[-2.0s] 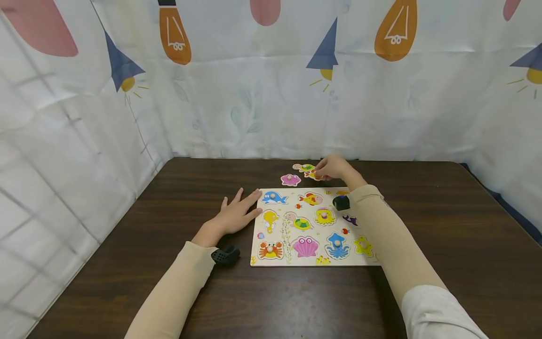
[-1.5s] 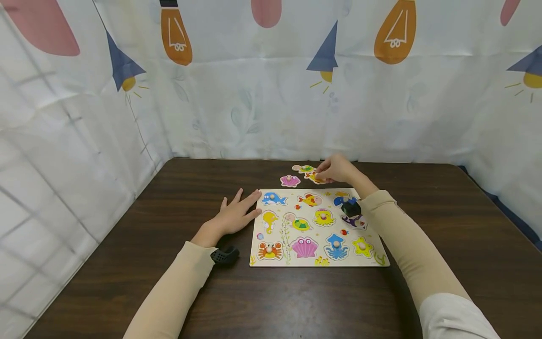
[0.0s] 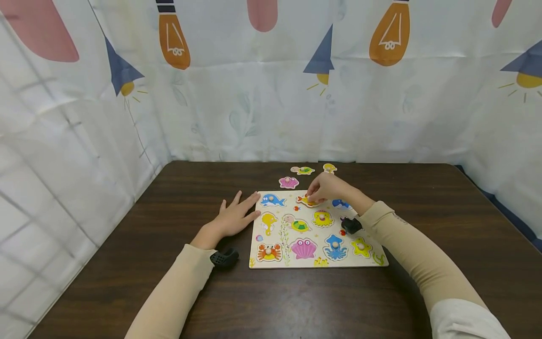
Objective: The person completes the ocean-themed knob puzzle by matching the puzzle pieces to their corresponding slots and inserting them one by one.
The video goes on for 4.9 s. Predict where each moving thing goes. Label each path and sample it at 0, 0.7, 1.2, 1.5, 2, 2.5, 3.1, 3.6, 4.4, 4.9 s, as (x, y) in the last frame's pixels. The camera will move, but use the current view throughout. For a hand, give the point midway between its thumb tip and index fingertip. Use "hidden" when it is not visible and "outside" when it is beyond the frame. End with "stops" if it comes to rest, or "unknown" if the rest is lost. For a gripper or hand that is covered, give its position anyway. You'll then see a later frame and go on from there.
right hand: (300, 200) (299, 201) (299, 201) (300, 201) (301, 195) (296, 182) (284, 180) (278, 179) stops

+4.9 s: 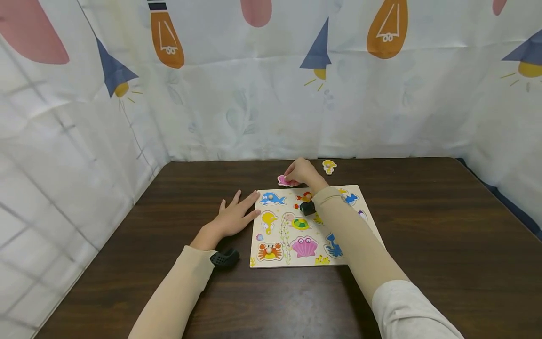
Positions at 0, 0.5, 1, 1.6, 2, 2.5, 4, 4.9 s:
pink shell puzzle piece: (287, 181) (288, 179) (290, 184) (293, 199) (300, 209) (303, 221) (305, 246) (304, 246)
right hand: (277, 179) (277, 178) (279, 184) (282, 200) (290, 210) (296, 223) (295, 249) (293, 250)

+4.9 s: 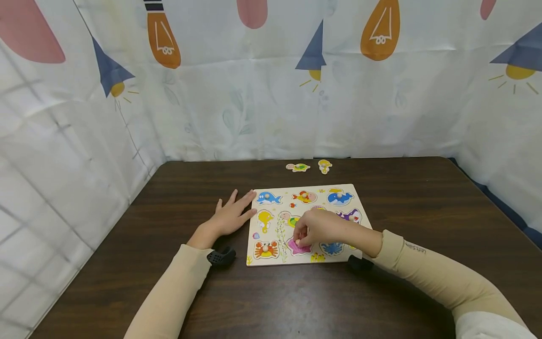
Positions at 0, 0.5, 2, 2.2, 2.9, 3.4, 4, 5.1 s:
right hand: (289, 248) (289, 248) (304, 172) (305, 165) (314, 162) (316, 164) (316, 168) (313, 169)

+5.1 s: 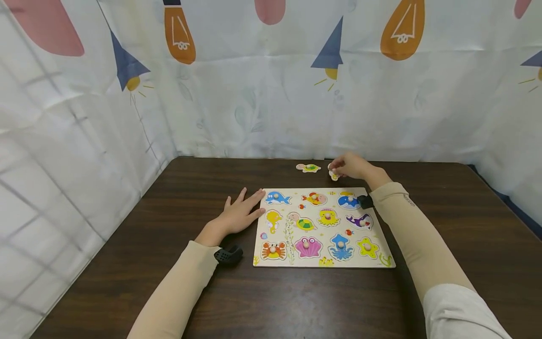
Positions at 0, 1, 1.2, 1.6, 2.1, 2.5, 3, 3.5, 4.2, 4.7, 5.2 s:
yellow seahorse puzzle piece: (334, 173) (322, 184) (317, 187) (306, 193) (293, 211) (285, 216) (276, 220) stops
right hand: (324, 170) (312, 184) (307, 188) (296, 195) (283, 211) (274, 217) (264, 220) (260, 224) (261, 225) (261, 224) (273, 196)

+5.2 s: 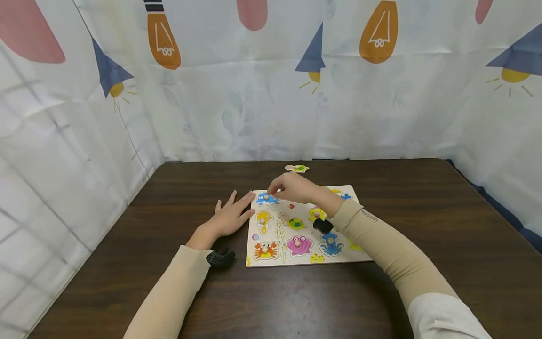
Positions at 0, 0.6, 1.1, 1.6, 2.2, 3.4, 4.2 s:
right hand: (262, 197) (286, 170) (288, 166) (288, 167) (289, 171) (291, 168) (294, 174)

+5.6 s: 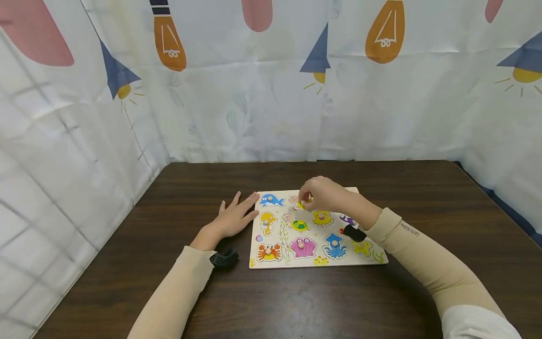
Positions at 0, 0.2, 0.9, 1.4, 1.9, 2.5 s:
green turtle puzzle piece: (300, 203) (300, 207) (295, 222) stops
right hand: (295, 207) (294, 213) (290, 224) (288, 226) stops

